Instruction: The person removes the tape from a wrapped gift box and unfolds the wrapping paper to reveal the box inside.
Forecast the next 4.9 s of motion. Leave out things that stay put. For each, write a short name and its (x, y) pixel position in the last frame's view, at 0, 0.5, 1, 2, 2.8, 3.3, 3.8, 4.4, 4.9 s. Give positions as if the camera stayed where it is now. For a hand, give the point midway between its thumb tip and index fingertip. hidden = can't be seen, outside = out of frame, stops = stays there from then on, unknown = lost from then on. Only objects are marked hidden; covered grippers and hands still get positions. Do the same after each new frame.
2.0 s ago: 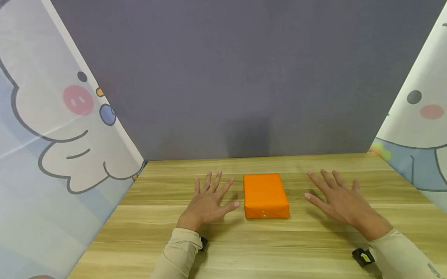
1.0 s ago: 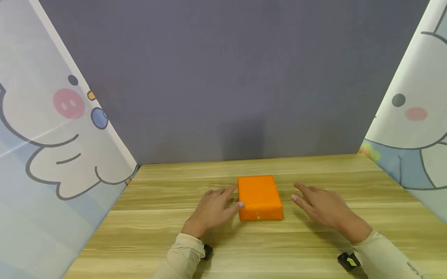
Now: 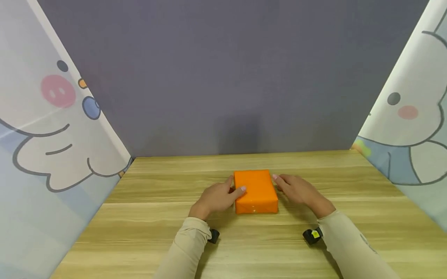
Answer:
orange wrapped gift box: (256, 191) (256, 191) (257, 191) (256, 184) (258, 181) (257, 182) (259, 180) stops
right hand: (276, 184) (272, 188) (271, 189) (275, 181) (276, 177) (276, 178) (281, 172) stops

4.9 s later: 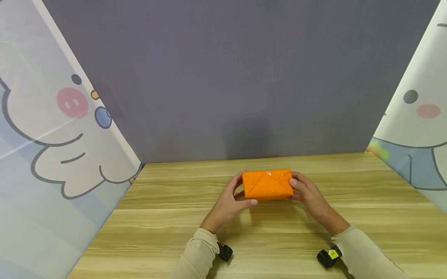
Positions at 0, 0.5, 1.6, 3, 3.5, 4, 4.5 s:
orange wrapped gift box: (267, 185) (268, 188) (269, 184) (271, 197) (272, 199) (273, 202) (273, 203)
left hand: (251, 186) (248, 183) (252, 189) (255, 197) stops
right hand: (289, 179) (290, 179) (289, 178) (286, 190) stops

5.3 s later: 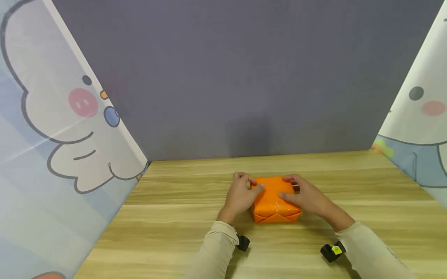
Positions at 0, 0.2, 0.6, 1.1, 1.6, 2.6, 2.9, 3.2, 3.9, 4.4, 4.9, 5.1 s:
left hand: (262, 190) (264, 189) (264, 191) (262, 192) (259, 192) (255, 191) (253, 190) (251, 191) (247, 194) (245, 191) (238, 196) (237, 197)

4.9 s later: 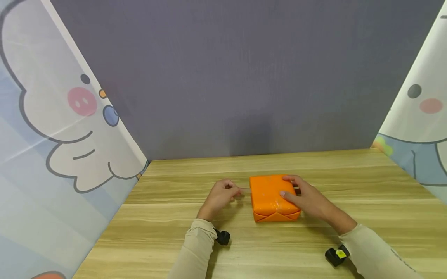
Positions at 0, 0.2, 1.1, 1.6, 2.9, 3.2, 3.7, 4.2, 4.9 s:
left hand: (239, 193) (239, 193) (241, 196) (242, 196) (252, 186) (250, 187) (255, 186) (253, 188) (255, 193)
right hand: (284, 188) (284, 188) (285, 184) (287, 183) (290, 183) (292, 186) (290, 185) (292, 184) (295, 183)

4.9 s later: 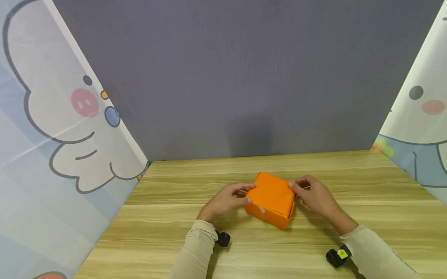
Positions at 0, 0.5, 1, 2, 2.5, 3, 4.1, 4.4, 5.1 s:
left hand: (255, 196) (257, 197) (257, 199) (261, 193) (261, 196) (261, 196) (251, 192) (248, 190) (245, 192)
right hand: (295, 186) (298, 181) (295, 185) (287, 189) stops

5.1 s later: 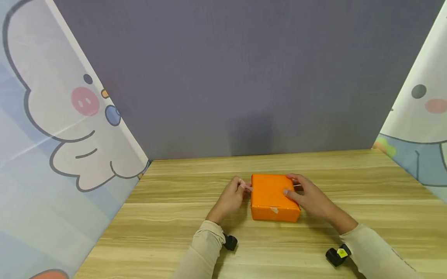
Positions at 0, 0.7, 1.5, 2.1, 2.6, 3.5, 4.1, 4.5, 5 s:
left hand: (245, 189) (238, 190) (243, 182) (262, 194) stops
right hand: (288, 185) (288, 185) (288, 185) (287, 189) (286, 190) (289, 189) (293, 187) (297, 184) (300, 181)

